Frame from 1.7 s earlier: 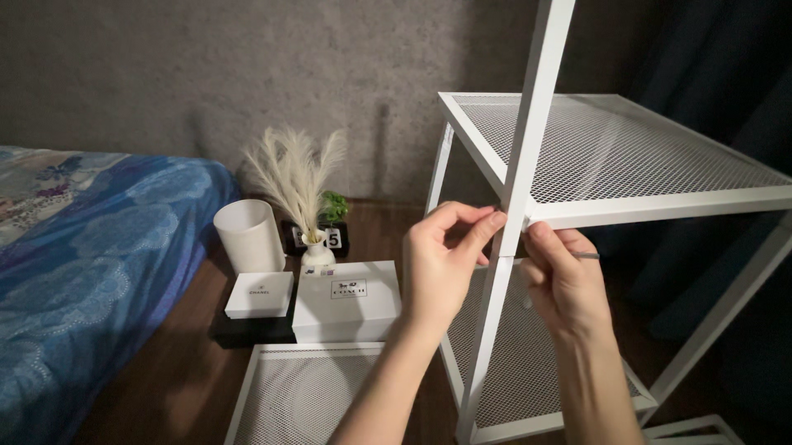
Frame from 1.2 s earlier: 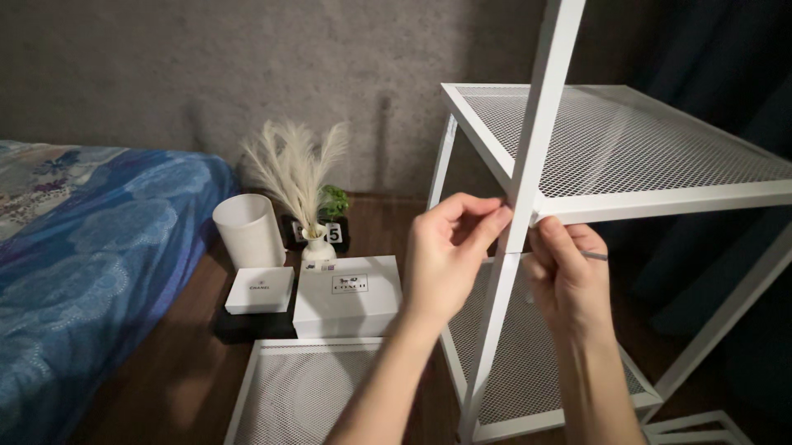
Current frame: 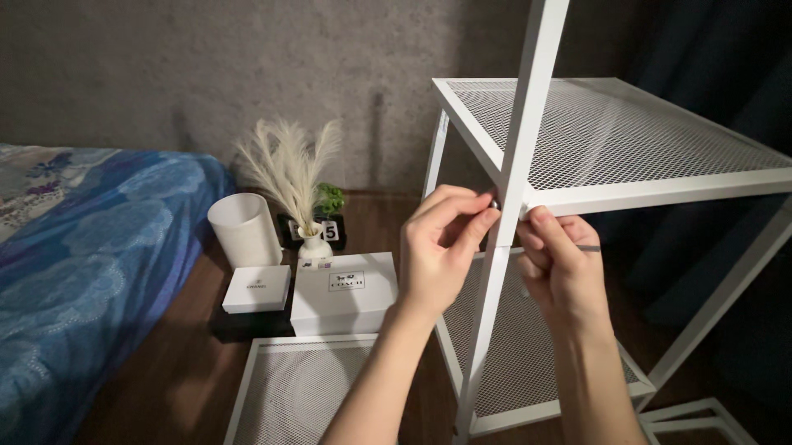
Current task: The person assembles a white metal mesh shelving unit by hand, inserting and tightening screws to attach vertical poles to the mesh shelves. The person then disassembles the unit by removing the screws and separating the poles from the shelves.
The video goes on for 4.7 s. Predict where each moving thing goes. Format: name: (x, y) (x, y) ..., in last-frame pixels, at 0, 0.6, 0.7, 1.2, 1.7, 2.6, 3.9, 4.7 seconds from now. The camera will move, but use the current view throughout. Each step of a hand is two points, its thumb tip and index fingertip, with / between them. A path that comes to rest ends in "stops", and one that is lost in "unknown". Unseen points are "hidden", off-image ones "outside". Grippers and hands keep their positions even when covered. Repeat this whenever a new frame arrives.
dark metal Allen key: (588, 248) (599, 249) (596, 243) hidden hidden (566, 276) hidden hidden
left hand: (493, 211)/(490, 202) (493, 210)/(495, 197) (494, 211)/(494, 197) (488, 208)/(488, 197) (496, 217)/(488, 199) (489, 217)/(484, 199) (473, 222)/(474, 209) (471, 223)/(476, 221)
right hand: (540, 212)/(529, 225) (544, 209)/(544, 239) (544, 207)/(537, 231) (538, 217)/(523, 228) (517, 205)/(495, 204) (526, 257)/(509, 257) (516, 216)/(501, 229) (520, 220)/(502, 224)

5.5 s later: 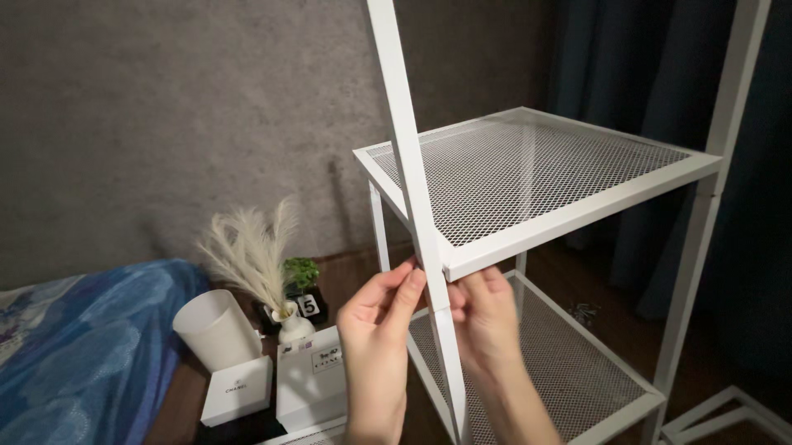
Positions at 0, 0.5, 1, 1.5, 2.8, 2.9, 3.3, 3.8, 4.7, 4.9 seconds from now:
left hand: (414, 274)/(422, 267) (412, 274)/(417, 264) (414, 274)/(421, 266) (410, 276)/(417, 264) (436, 264)/(418, 258) (434, 264)/(416, 257) (426, 261)/(405, 255) (434, 265)/(412, 258) (437, 265)/(402, 261) (432, 259)/(400, 256)
right hand: (463, 259)/(451, 260) (485, 286)/(470, 291) (473, 264)/(465, 256) (463, 261)/(453, 259) (452, 247)/(437, 244) (452, 246)/(434, 246) (470, 243)/(451, 246) (474, 233)/(461, 242) (456, 237)/(440, 238) (454, 235)/(432, 239)

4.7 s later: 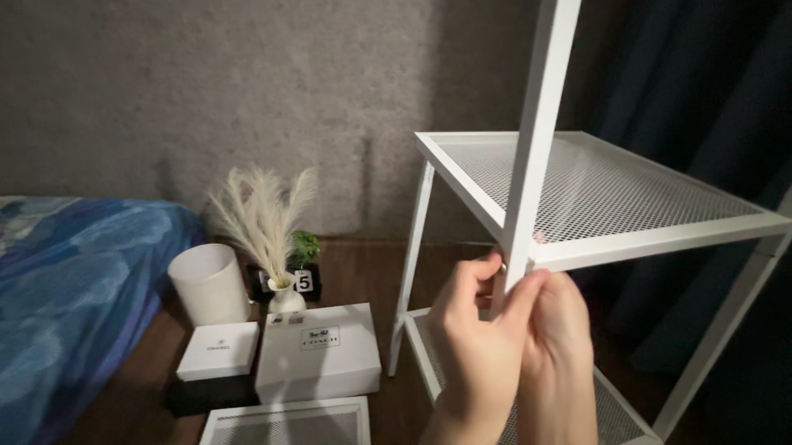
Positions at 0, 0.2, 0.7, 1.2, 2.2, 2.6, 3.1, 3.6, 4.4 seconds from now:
left hand: (541, 275)/(501, 264) (537, 268)/(501, 258) (530, 268)/(504, 251) (524, 269)/(494, 254) (531, 268)/(503, 251) (529, 268)/(503, 250) (534, 267)/(505, 251) (535, 268)/(505, 251) (528, 264)/(500, 247)
right hand: (527, 254)/(513, 251) (528, 252)/(506, 250) (514, 260)/(488, 253) (506, 263)/(473, 252) (531, 256)/(507, 252) (528, 254)/(504, 250) (527, 250)/(510, 253) (530, 248)/(507, 241) (529, 244)/(497, 239)

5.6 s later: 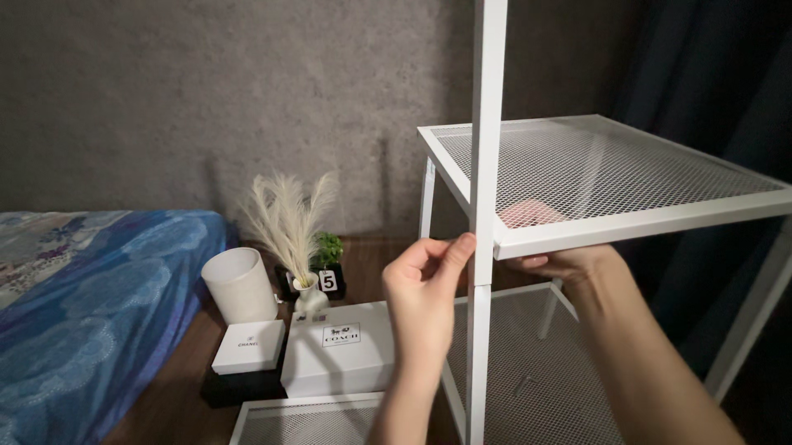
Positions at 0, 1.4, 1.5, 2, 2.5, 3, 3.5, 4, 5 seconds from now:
left hand: (468, 240)/(470, 249) (474, 243)/(468, 232) (472, 239)/(466, 246) (468, 241)/(462, 225) (470, 227)/(463, 248) (482, 235)/(474, 253) (484, 232)/(474, 249) (485, 230)/(477, 251) (479, 230)/(477, 247)
right hand: (508, 229)/(509, 243) (511, 223)/(504, 234) (511, 223)/(508, 233) (511, 221)/(508, 231) (508, 213)/(504, 220) (515, 217)/(505, 221) (514, 211)/(509, 215) (513, 215)/(503, 219) (512, 209)/(507, 214)

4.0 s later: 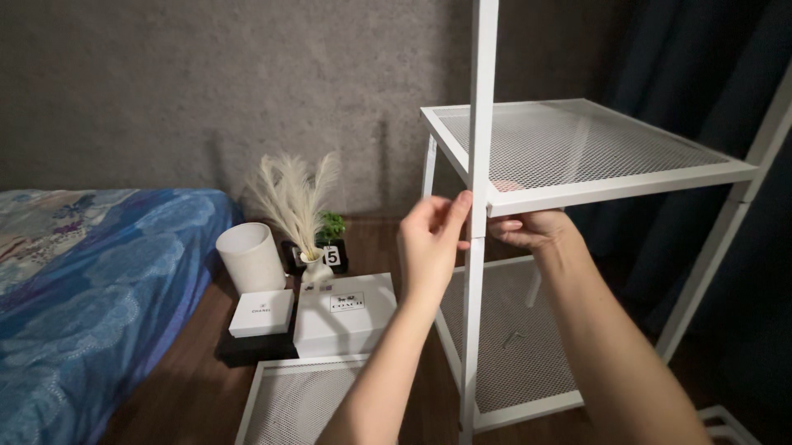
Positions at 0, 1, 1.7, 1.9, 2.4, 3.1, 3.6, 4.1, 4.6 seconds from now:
left hand: (467, 197)/(461, 216) (462, 198)/(461, 213) (462, 210)/(457, 188) (456, 202)/(452, 194) (456, 201)/(448, 194) (461, 206)/(463, 200) (460, 206)/(457, 188) (456, 207)/(450, 193) (459, 200)/(457, 205)

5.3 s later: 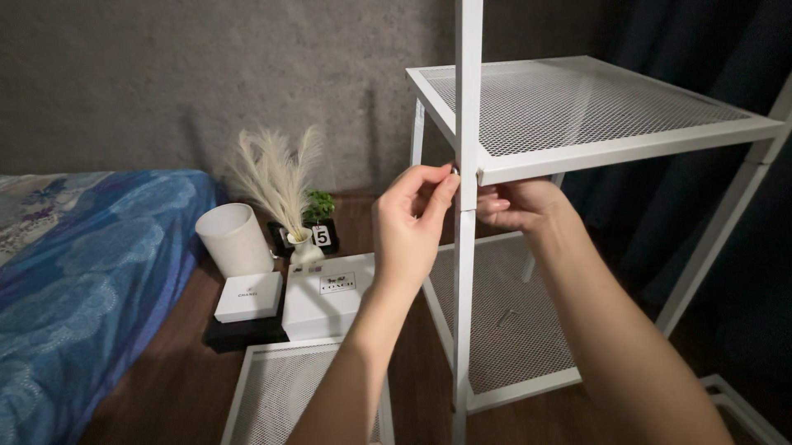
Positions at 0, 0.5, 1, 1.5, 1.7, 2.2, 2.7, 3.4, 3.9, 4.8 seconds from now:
left hand: (454, 180)/(452, 173) (452, 179)/(453, 170) (453, 177)/(454, 174) (450, 172)/(456, 170) (451, 174)/(452, 169) (455, 176)/(458, 179) (459, 182)/(456, 172) (454, 180)/(447, 171) (453, 180)/(448, 174) (450, 175)/(436, 183)
right hand: (483, 159)/(470, 170) (481, 159)/(469, 170) (484, 164)/(475, 177) (482, 169)/(466, 176) (483, 166)/(467, 171) (487, 157)/(484, 168) (495, 163)/(479, 172) (490, 187)/(481, 185) (490, 179)/(480, 177) (487, 182)/(476, 179)

